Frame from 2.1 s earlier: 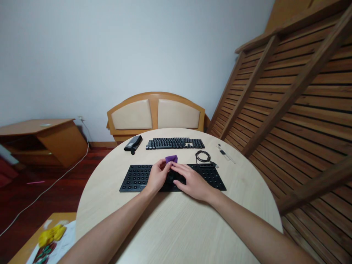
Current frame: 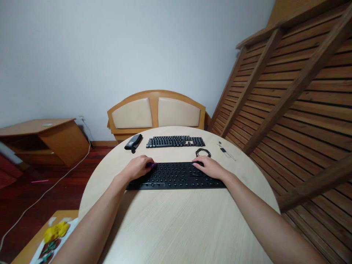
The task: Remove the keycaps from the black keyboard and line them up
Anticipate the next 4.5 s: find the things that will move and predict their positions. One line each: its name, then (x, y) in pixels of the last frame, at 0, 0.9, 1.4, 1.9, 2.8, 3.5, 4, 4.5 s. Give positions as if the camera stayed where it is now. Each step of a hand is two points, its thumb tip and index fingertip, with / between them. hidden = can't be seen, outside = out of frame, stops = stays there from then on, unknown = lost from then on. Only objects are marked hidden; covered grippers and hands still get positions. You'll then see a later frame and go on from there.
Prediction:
small purple cleaning brush: (152, 165) (166, 164) (167, 165) (169, 165) hidden hidden (161, 164) (163, 169)
left hand: (151, 167)/(155, 165) (164, 165)/(168, 163) (168, 165)/(171, 164) (171, 164)/(172, 164) (197, 167)/(199, 168) (184, 167)/(186, 168) (158, 163)/(161, 162) (160, 170)/(166, 167)
right hand: (194, 164)/(192, 163) (194, 164)/(192, 163) (194, 165)/(192, 163) (195, 161)/(192, 162) (200, 159)/(193, 157) stops

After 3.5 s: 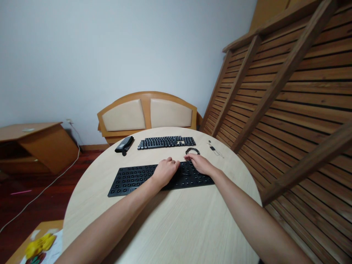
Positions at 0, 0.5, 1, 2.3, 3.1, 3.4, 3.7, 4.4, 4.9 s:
small purple cleaning brush: hidden (152, 165) (154, 170) (121, 168) (122, 166) (130, 164) (142, 164) (179, 158) (189, 165)
left hand: (174, 167)/(177, 167) (148, 164)/(152, 163) (151, 171)/(157, 168) (114, 172)/(121, 171) (119, 169)/(121, 168) (129, 167)/(130, 167) (142, 166)/(143, 165) (179, 162)/(179, 159) (187, 164)/(189, 164)
right hand: (192, 159)/(183, 157) (192, 159)/(183, 158) (192, 160)/(184, 159) (192, 159)/(184, 160) (192, 160)/(184, 160) (193, 160)/(185, 160) (193, 160)/(184, 159) (192, 158)/(186, 149) (194, 159)/(186, 148)

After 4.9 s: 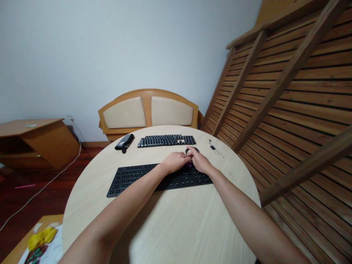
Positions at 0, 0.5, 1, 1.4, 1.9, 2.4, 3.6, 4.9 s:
small purple cleaning brush: (188, 164) (178, 164) (174, 164) (177, 165) hidden hidden hidden hidden
left hand: (186, 163)/(188, 163) (175, 165)/(178, 165) (170, 163)/(173, 163) (176, 167)/(176, 166) (175, 161)/(176, 161) (174, 160)/(174, 161) (175, 161)/(174, 162) (155, 161)/(160, 164)
right hand: (193, 158)/(186, 147) (194, 159)/(186, 148) (193, 159)/(185, 149) (193, 158)/(185, 149) (193, 159)/(185, 150) (193, 158)/(185, 149) (192, 158)/(184, 152) (194, 158)/(184, 154)

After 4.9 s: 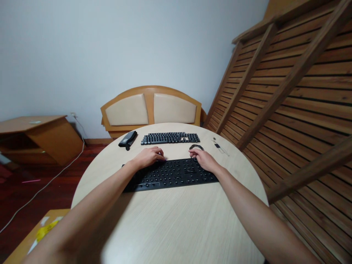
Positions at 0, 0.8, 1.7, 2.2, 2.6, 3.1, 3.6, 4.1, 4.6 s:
left hand: (160, 158)/(165, 161) (162, 161)/(164, 161) (157, 166)/(161, 166) (138, 164)/(144, 166) (145, 166)/(149, 167) (144, 164)/(151, 164) (149, 161)/(152, 162) (144, 162)/(149, 163) (129, 162)/(133, 164)

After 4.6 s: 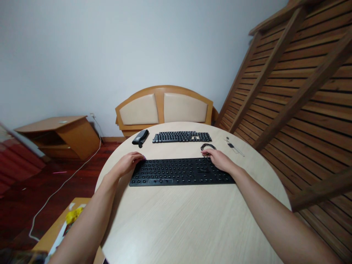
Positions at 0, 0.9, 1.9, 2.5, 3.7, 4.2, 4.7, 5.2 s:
small purple cleaning brush: hidden hidden (140, 161) (140, 159) hidden (189, 155) stops
left hand: (142, 159)/(146, 161) (142, 160)/(145, 162) (140, 163)/(141, 165) (140, 160)/(142, 161) (153, 154)/(155, 154) (188, 156)/(190, 157) (189, 157)/(193, 157) (189, 157)/(193, 156)
right hand: (211, 156)/(201, 154) (211, 156)/(201, 154) (211, 157)/(200, 154) (195, 170)/(191, 155) (191, 176)/(189, 158) stops

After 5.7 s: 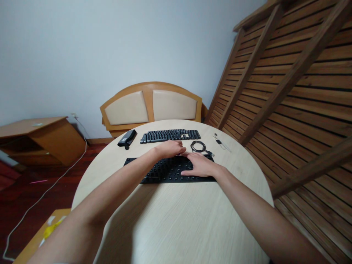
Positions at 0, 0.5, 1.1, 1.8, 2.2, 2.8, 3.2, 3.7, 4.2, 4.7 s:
small purple cleaning brush: hidden hidden (160, 155) (192, 158) (193, 158) (161, 158) (131, 158) (124, 161) (136, 162) (156, 164)
left hand: (179, 152)/(181, 154) (178, 151)/(178, 152) (162, 158)/(163, 155) (188, 158)/(193, 157) (186, 158)/(191, 158) (155, 159)/(162, 159) (127, 160)/(132, 159) (121, 166)/(125, 163) (132, 166)/(135, 164) (150, 166)/(157, 162)
right hand: (182, 174)/(179, 156) (183, 174)/(181, 157) (198, 155)/(195, 156) stops

